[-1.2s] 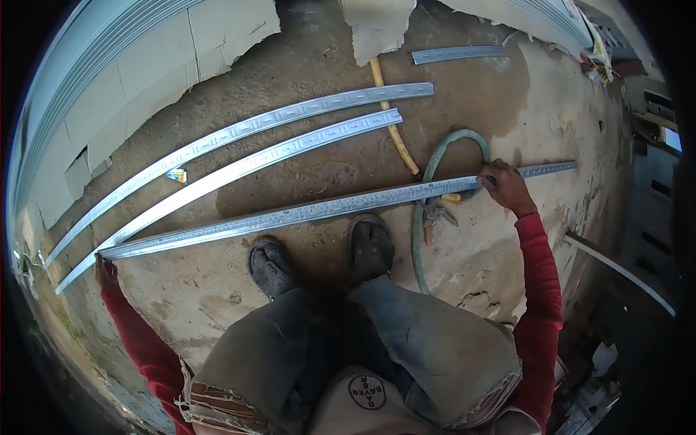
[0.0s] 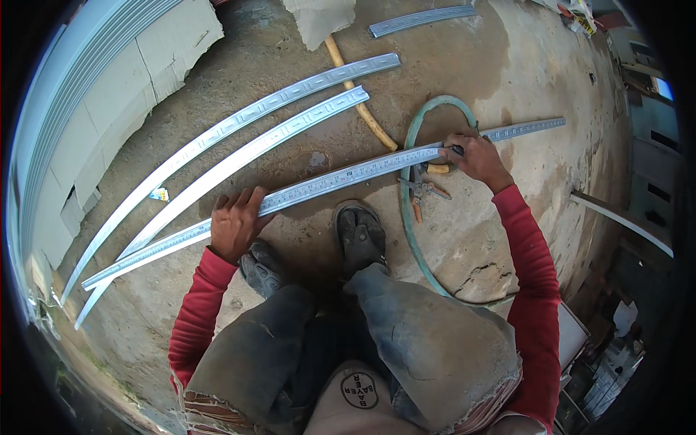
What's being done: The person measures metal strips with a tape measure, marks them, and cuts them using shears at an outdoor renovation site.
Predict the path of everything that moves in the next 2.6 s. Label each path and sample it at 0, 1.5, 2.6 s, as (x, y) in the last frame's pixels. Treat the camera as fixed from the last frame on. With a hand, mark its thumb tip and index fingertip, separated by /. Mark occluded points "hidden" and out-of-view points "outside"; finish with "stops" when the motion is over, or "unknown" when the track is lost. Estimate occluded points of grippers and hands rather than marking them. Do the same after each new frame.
tape measure: (455, 150) (391, 110) (433, 95)
long embossed metal strip: (321, 185) (363, 168) (341, 174)
left hand: (271, 212)/(260, 190) (337, 176)/(308, 137) (339, 179)/(319, 166)
right hand: (444, 151)/(450, 146) (389, 111)/(396, 105) (417, 93)/(433, 81)

